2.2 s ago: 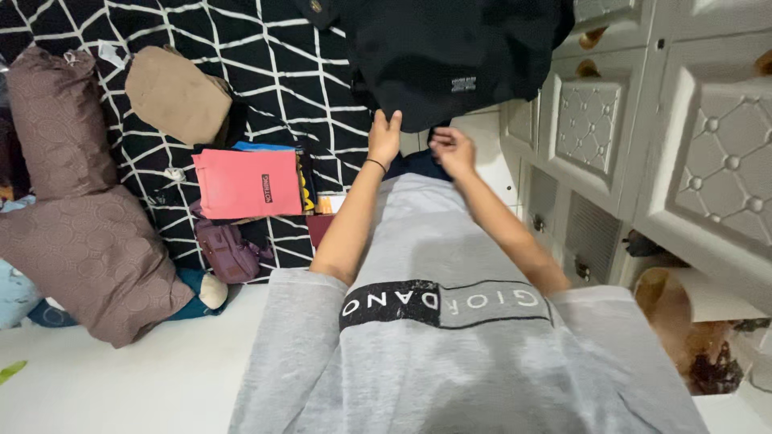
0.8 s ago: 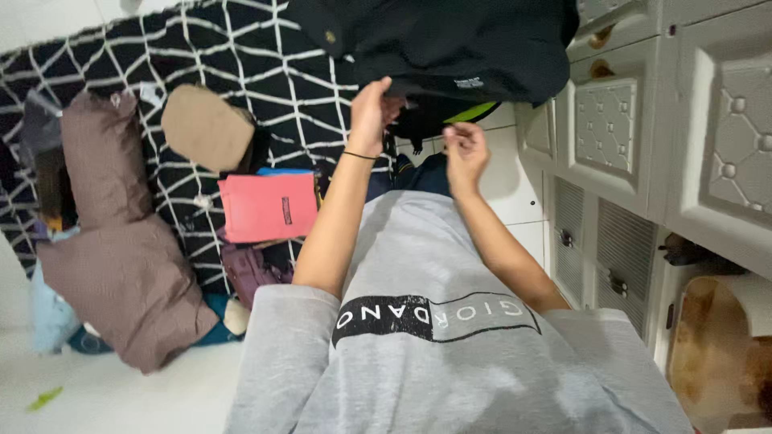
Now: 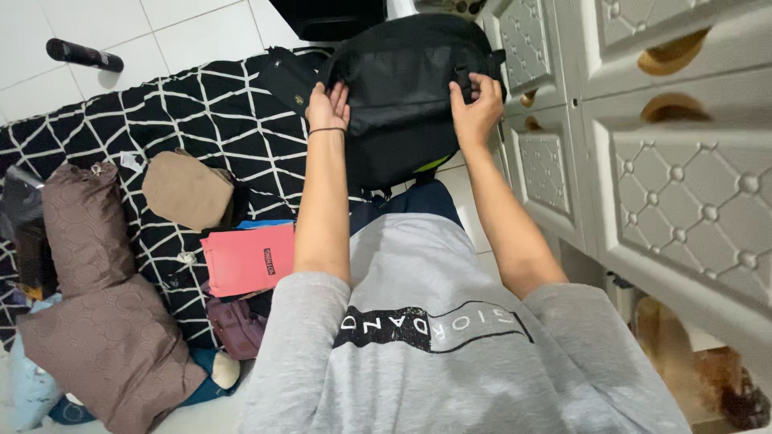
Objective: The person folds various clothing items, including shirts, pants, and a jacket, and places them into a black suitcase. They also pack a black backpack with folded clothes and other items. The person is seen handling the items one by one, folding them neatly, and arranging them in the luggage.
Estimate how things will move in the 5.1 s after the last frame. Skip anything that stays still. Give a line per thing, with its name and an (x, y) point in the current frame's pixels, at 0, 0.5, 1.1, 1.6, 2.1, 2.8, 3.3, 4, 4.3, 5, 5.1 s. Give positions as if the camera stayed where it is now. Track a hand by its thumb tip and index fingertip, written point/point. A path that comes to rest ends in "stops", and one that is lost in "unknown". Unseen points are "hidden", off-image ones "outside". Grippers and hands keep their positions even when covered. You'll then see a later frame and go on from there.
black backpack: (410, 102) (423, 92) (416, 73) (417, 75) (426, 70) (424, 82) (433, 81) (426, 78) (419, 62) (440, 85) (440, 85)
left hand: (319, 83)/(333, 81) (334, 85)/(347, 84) (334, 79)/(319, 69) (379, 82)/(368, 68) (434, 75)/(431, 72) (381, 110)/(378, 111) (336, 141)/(331, 144) (376, 115)/(372, 107) (387, 135)/(364, 94) (416, 124)/(390, 92) (426, 124)/(392, 90)
right hand: (452, 84)/(471, 76) (471, 62)/(482, 60) outside (452, 39)/(459, 31) (459, 75)/(464, 63) (472, 73)/(472, 69) (526, 51)/(529, 47) (458, 75)/(458, 70) (458, 102)/(436, 55) (455, 88)/(439, 77) (451, 80)/(435, 69)

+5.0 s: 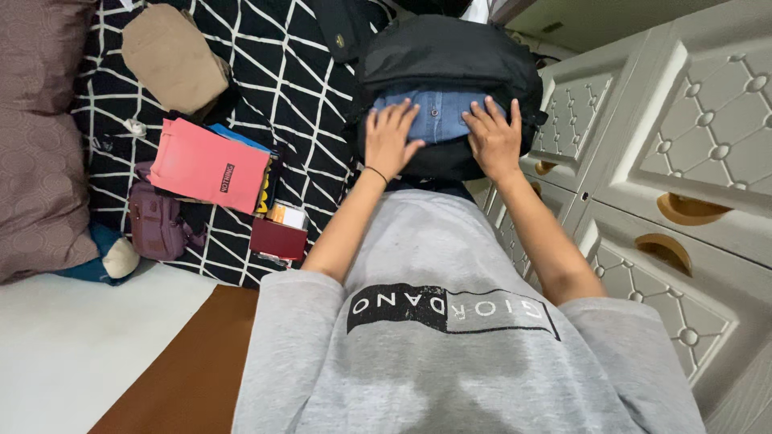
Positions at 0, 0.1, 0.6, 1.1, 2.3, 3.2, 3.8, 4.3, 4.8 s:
black backpack: (449, 75) (449, 75) (449, 75) (449, 75) (449, 75) (449, 75) (423, 83) stops
folded blue denim shirt: (434, 115) (435, 112) (435, 101) (286, 148) (189, 186) (197, 168) stops
left hand: (423, 145)/(416, 104) (434, 151)/(420, 105) (387, 114)/(393, 85) (227, 180)/(222, 161) (216, 228)/(199, 212) (251, 191)/(248, 188) (376, 108)/(371, 98) (368, 129)/(370, 82) (374, 122)/(376, 107)
right hand: (472, 132)/(465, 115) (474, 125)/(467, 108) (460, 80)/(461, 64) (297, 151)/(271, 116) (220, 183)/(210, 182) (261, 171)/(260, 167) (451, 105)/(452, 99) (434, 140)/(443, 101) (429, 134)/(423, 103)

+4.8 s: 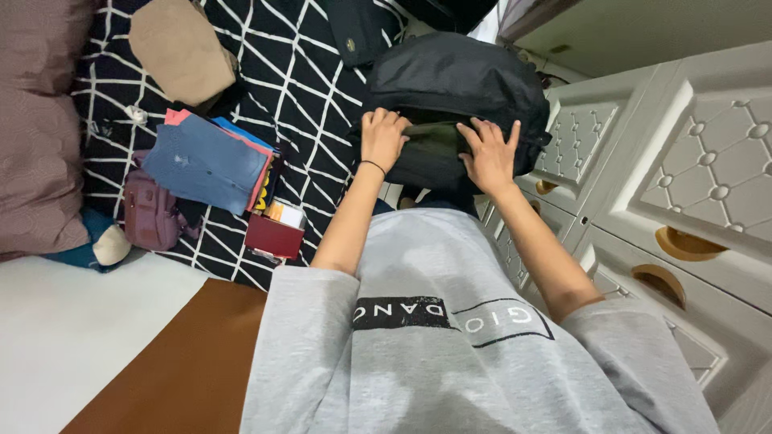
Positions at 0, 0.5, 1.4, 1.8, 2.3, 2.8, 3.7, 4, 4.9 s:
folded olive green shirt: (432, 137) (458, 148) (301, 141) (222, 182) (289, 189) (227, 165) (259, 184) (266, 181) (223, 164)
left hand: (404, 139)/(409, 124) (430, 150)/(434, 145) (203, 166)/(195, 155) (92, 221)/(80, 215) (260, 232)/(303, 231) (169, 191)/(160, 189) (225, 219)/(213, 218) (240, 217)/(225, 213) (313, 146)/(315, 138)
right hand: (462, 158)/(461, 126) (474, 161)/(483, 132) (291, 165)/(272, 122) (198, 191)/(182, 168) (268, 195)/(272, 190) (184, 153)/(190, 149) (269, 170)/(271, 167) (276, 167)/(278, 163) (332, 164)/(335, 161)

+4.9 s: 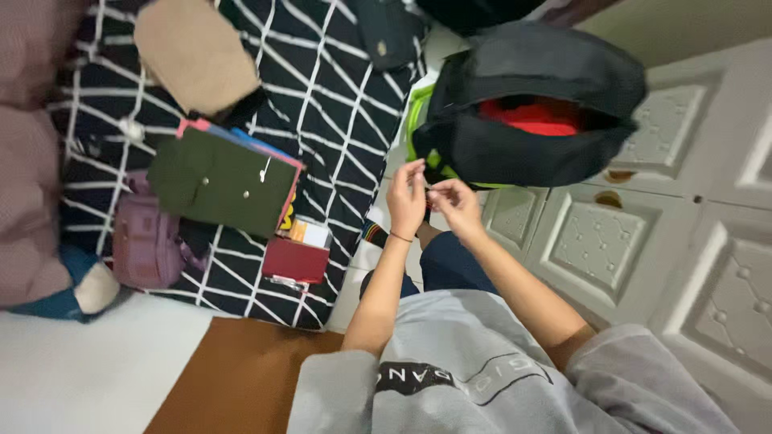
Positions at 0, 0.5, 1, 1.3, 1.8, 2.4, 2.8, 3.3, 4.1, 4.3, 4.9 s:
black backpack: (531, 106) (579, 123) (566, 124) (552, 124) (553, 118) (546, 115) (587, 126) stops
folded black and orange batik shirt: hidden hidden (565, 136) (577, 139) (598, 144) (625, 151) (638, 146) (730, 118) (572, 144) (580, 146) outside
left hand: (418, 171)/(420, 160) (545, 148)/(554, 137) (532, 156)/(572, 101) (525, 154)/(561, 101) (519, 154)/(542, 109) (535, 161)/(560, 106) (587, 167)/(612, 131) (588, 131)/(631, 114) (532, 157)/(535, 134) (561, 168)/(565, 141) (731, 167)/(712, 91)
right hand: (433, 191)/(435, 187) (608, 151)/(613, 145) (572, 159)/(584, 132) (553, 149)/(559, 125) (551, 128)/(555, 121) (629, 171)/(631, 154) (675, 164)/(672, 144) (691, 197)/(705, 176) (586, 162)/(586, 153) (589, 147)/(583, 150) (768, 113)/(761, 87)

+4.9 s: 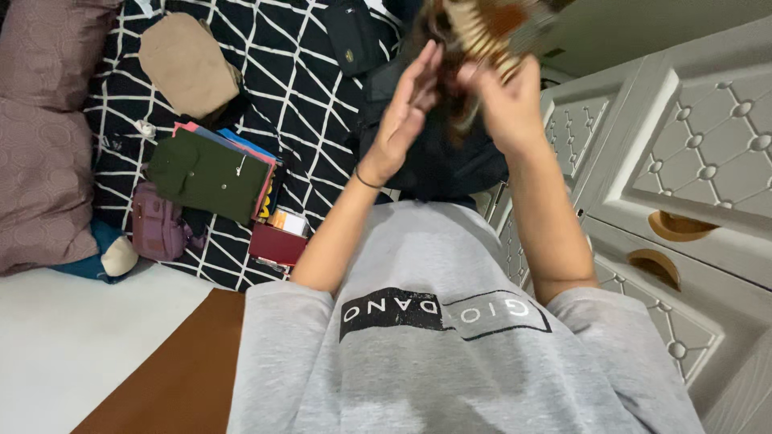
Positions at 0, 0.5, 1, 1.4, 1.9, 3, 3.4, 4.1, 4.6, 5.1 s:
folded black and orange batik shirt: (482, 48) (446, 121) (433, 129) (318, 176) (241, 204) (259, 176) (243, 183) (224, 175) (210, 162) (210, 162)
left hand: (420, 116)/(426, 54) (412, 159)/(402, 152) (399, 162)/(401, 154) (282, 218)/(285, 214) (202, 237)/(200, 231) (252, 221)/(244, 222) (240, 223)/(243, 222) (199, 224)/(205, 222) (269, 242)/(265, 243) (295, 159)/(296, 156)
right hand: (466, 70)/(468, 48) (444, 189)/(449, 180) (467, 165)/(473, 164) (334, 175)/(335, 172) (221, 183)/(223, 181) (284, 169)/(285, 165) (245, 169)/(253, 164) (211, 159)/(225, 148) (286, 179)/(284, 175) (304, 159)/(305, 156)

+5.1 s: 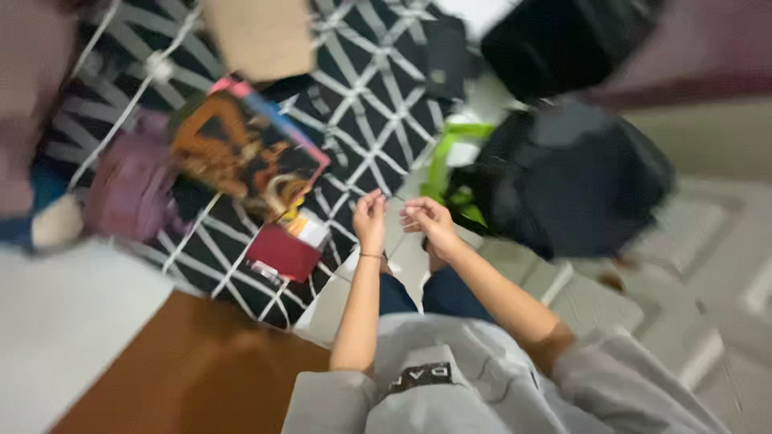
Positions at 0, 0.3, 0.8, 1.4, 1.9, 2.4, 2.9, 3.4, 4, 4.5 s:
folded black polo shirt: (579, 193) (579, 193) (579, 193) (548, 194) (522, 246) (333, 267) (223, 181) (246, 188) (236, 168) (236, 168)
left hand: (379, 199)/(379, 194) (518, 194)/(515, 186) (514, 197)/(515, 172) (559, 252)/(545, 241) (468, 270)/(463, 248) (308, 288)/(304, 280) (221, 226)/(220, 219) (273, 246)/(265, 242) (293, 240)/(288, 238) (443, 193)/(442, 182)
right hand: (408, 211)/(405, 206) (550, 234)/(549, 227) (592, 196)/(604, 185) (578, 185)/(579, 177) (551, 238)/(553, 209) (351, 244)/(354, 224) (262, 179)/(285, 160) (306, 203)/(312, 205) (326, 210)/(326, 211) (455, 230)/(452, 224)

